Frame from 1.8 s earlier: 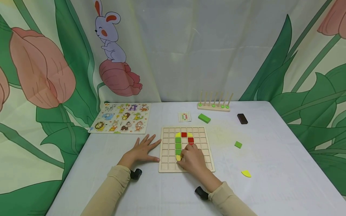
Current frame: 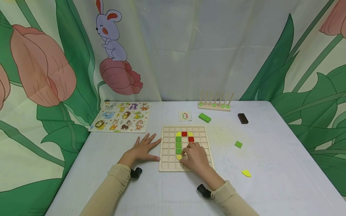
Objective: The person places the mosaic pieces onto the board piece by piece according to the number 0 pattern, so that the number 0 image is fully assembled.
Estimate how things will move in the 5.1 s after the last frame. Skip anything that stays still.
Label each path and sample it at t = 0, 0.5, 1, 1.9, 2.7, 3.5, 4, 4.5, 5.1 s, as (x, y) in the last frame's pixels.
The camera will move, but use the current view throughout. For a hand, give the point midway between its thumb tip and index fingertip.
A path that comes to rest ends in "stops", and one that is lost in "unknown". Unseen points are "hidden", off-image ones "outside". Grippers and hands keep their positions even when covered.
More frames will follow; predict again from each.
yellow quarter-circle mosaic piece: (247, 173) (247, 173) (247, 173) (246, 173) (238, 162) (234, 157) (235, 157) (234, 156) (224, 152)
right hand: (183, 159) (194, 153) (237, 145) (250, 171) (244, 166) (238, 162) (238, 163) (238, 162) (226, 154)

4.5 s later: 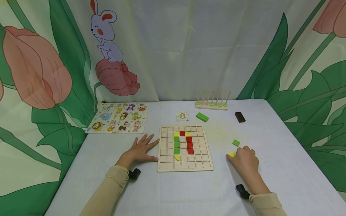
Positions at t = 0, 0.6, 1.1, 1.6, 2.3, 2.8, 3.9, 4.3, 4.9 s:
yellow quarter-circle mosaic piece: (232, 155) (221, 151) (193, 153) (191, 155) stops
right hand: (235, 160) (224, 153) (196, 156) (193, 160) (192, 160) (195, 159) (232, 136) (239, 140) (239, 143)

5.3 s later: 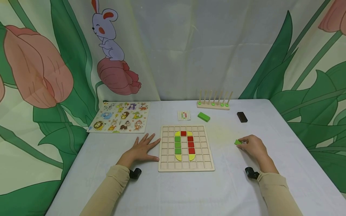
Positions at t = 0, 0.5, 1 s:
green square mosaic piece: (238, 142) (238, 143) (230, 138)

